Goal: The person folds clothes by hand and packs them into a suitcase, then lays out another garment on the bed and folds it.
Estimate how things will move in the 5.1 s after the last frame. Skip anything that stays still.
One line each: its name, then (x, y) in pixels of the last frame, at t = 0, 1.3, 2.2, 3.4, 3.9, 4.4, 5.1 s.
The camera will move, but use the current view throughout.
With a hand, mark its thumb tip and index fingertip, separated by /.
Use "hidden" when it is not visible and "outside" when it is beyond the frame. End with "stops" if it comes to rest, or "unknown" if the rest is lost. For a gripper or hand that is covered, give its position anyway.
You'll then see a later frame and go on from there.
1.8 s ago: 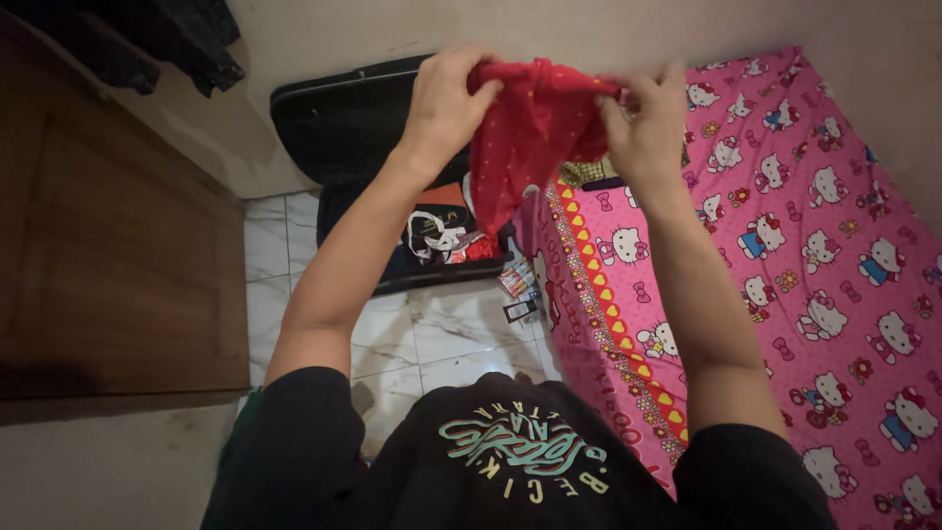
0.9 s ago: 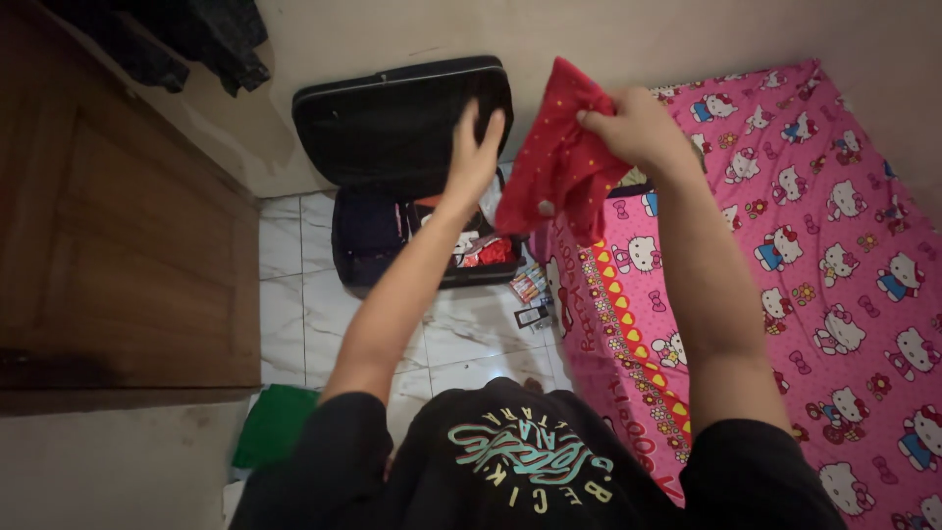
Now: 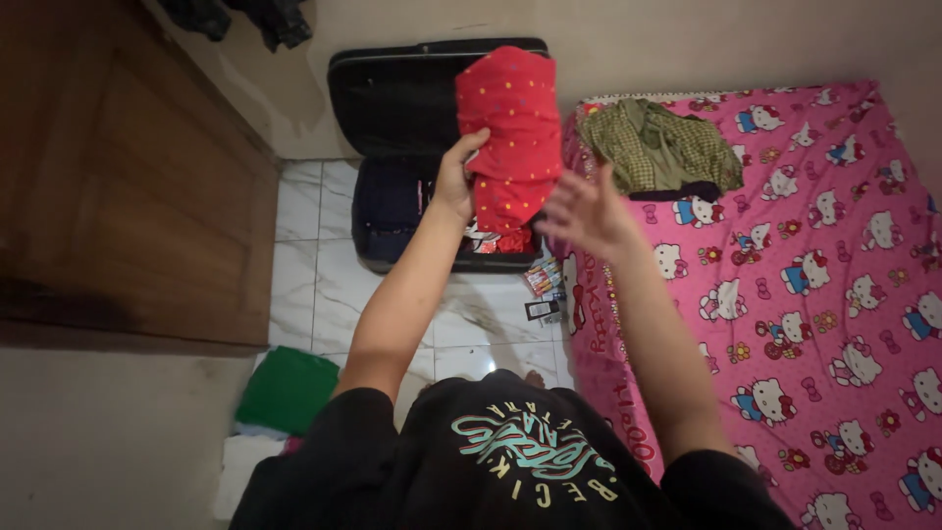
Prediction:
red polka-dot garment: (509, 135) (317, 91) (366, 169) (328, 161) (403, 266) stops
left hand: (482, 134)/(503, 130) (350, 119)/(346, 92) (376, 221)/(372, 214) (368, 212)/(343, 197) (358, 212)/(344, 207) (367, 246)/(357, 239) (362, 330)/(350, 327)
right hand: (612, 162)/(567, 165) (427, 109)/(418, 92) (410, 178)/(404, 163) (343, 195)/(350, 166) (355, 193)/(356, 183) (369, 238)/(360, 234) (355, 321)/(350, 323)

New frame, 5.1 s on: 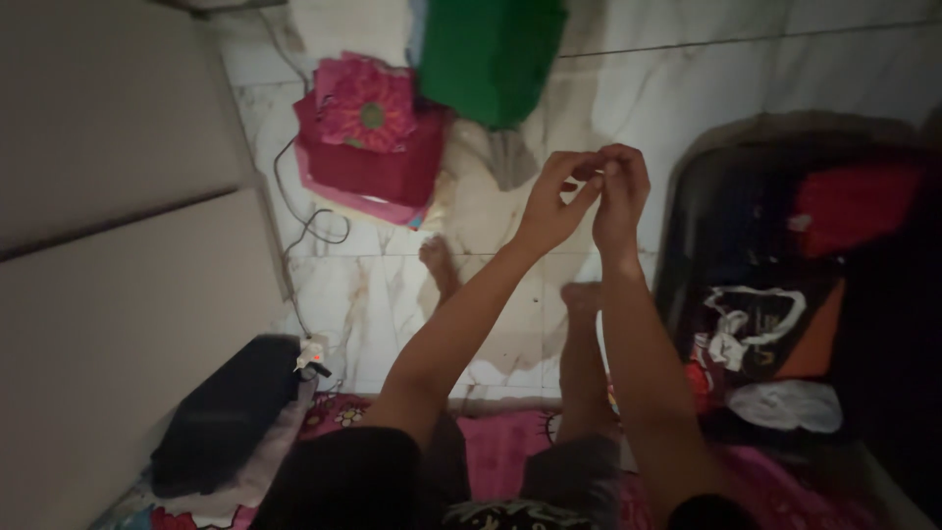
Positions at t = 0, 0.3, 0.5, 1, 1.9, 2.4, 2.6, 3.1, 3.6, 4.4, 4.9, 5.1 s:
green garment: (490, 53) (490, 53) (490, 53) (490, 53) (490, 53) (430, 117) (407, 140) (207, 161) outside hidden hidden hidden
pink flower-print garment: (365, 106) (365, 106) (365, 106) (475, 155) (476, 208) (470, 165) (411, 237) stops
left hand: (597, 182)/(596, 159) (525, 200)/(522, 178) (502, 221)/(502, 206) (474, 243)/(473, 233) (462, 241)/(459, 234) (468, 216)/(472, 213) (469, 217)/(477, 216) (432, 157)/(460, 153) (311, 192)/(338, 171) unknown
right hand: (610, 161)/(603, 153) (528, 168)/(523, 164) (500, 181)/(501, 175) (494, 177)/(502, 181) (538, 202)/(531, 205) (559, 162)/(548, 175) (561, 184)/(552, 202) (494, 239)/(490, 247) (460, 193)/(470, 159) unknown

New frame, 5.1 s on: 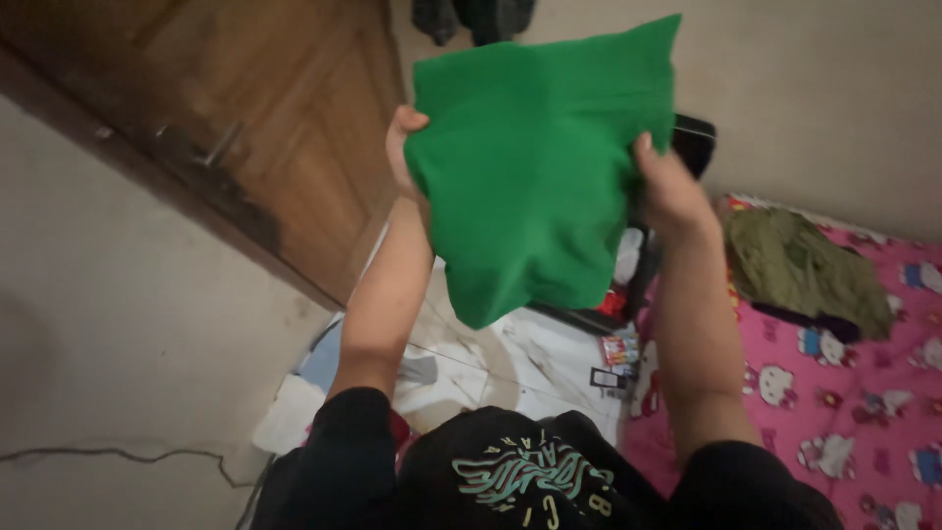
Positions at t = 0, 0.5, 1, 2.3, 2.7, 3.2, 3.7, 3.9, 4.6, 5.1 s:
green garment: (539, 165) (616, 211) (633, 163) (585, 200) (568, 190) (516, 283) (507, 279) (501, 284) (491, 275) (534, 317)
left hand: (422, 119)/(467, 89) (535, 83)/(591, 118) unknown
right hand: (636, 143)/(613, 134) (706, 137)/(693, 126) (737, 132)/(755, 115) (683, 153)/(705, 128) (613, 189)/(620, 173) (544, 266)/(549, 261) (529, 263)/(534, 258) (518, 262)/(535, 255) (483, 278)/(490, 255) (496, 300)/(486, 298)

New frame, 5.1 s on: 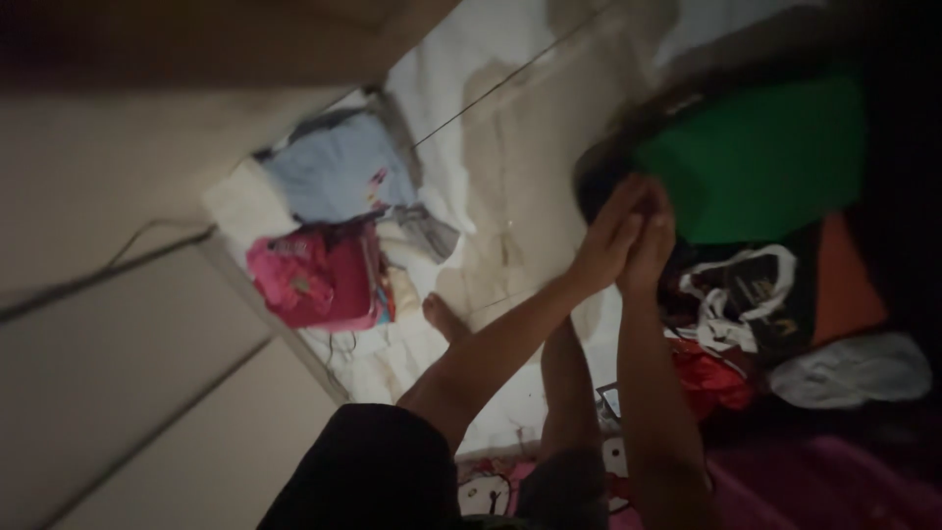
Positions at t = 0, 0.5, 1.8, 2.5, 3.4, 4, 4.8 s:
light blue long-sleeved dress: (339, 169) (339, 169) (344, 173) (330, 182) (343, 276) (295, 410) hidden
left hand: (641, 218)/(646, 187) (482, 225)/(473, 190) (355, 256)/(353, 243) (342, 223)/(328, 209) (280, 302)/(274, 280) (310, 398)/(295, 369) unknown
right hand: (657, 216)/(643, 190) (487, 211)/(489, 183) (377, 187)/(392, 171) (359, 224)/(359, 222) (391, 299)/(382, 268) (265, 459)/(248, 442) unknown

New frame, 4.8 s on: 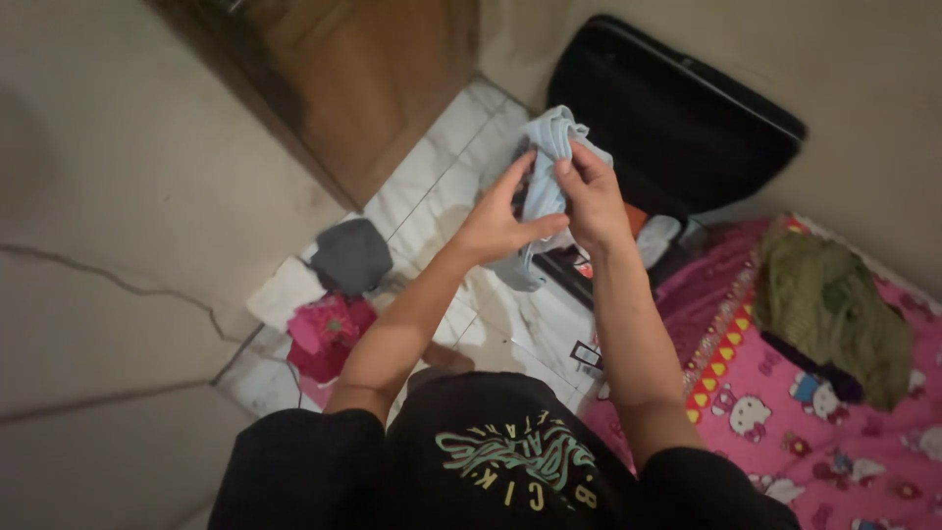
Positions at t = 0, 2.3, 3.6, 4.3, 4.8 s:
light blue long-sleeved dress: (548, 184) (824, 315) outside outside outside
left hand: (544, 207)/(536, 156) outside outside outside outside
right hand: (554, 168)/(547, 147) (789, 451)/(797, 457) outside outside outside

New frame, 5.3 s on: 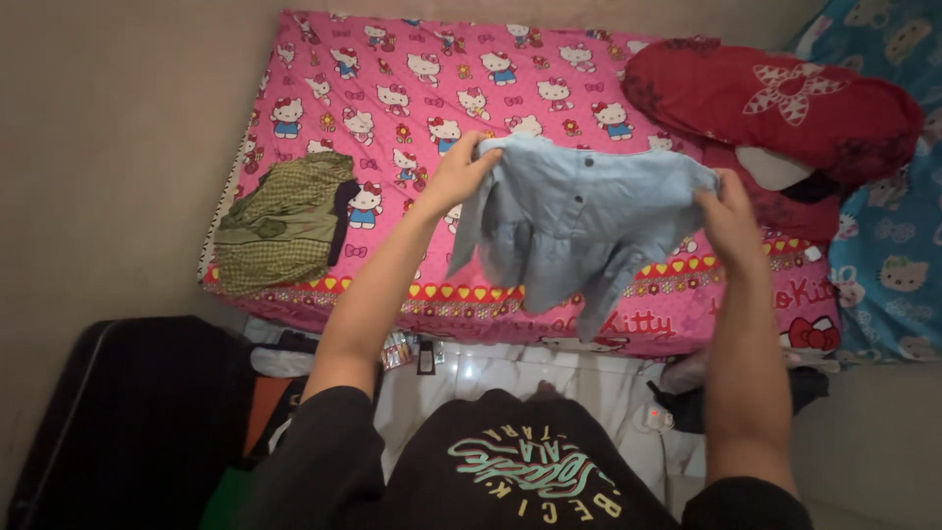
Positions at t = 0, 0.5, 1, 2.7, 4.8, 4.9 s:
light blue long-sleeved dress: (581, 221) (565, 250) (549, 245) (534, 186) (525, 230) (524, 222)
left hand: (496, 152)/(486, 145) (490, 184)/(475, 188) (479, 185)/(471, 182) (639, 198)/(624, 160) unknown
right hand: (704, 189)/(700, 181) (723, 248)/(723, 247) (650, 211)/(652, 208) (636, 165)/(639, 159) (539, 227)/(542, 217) (539, 226)/(543, 217)

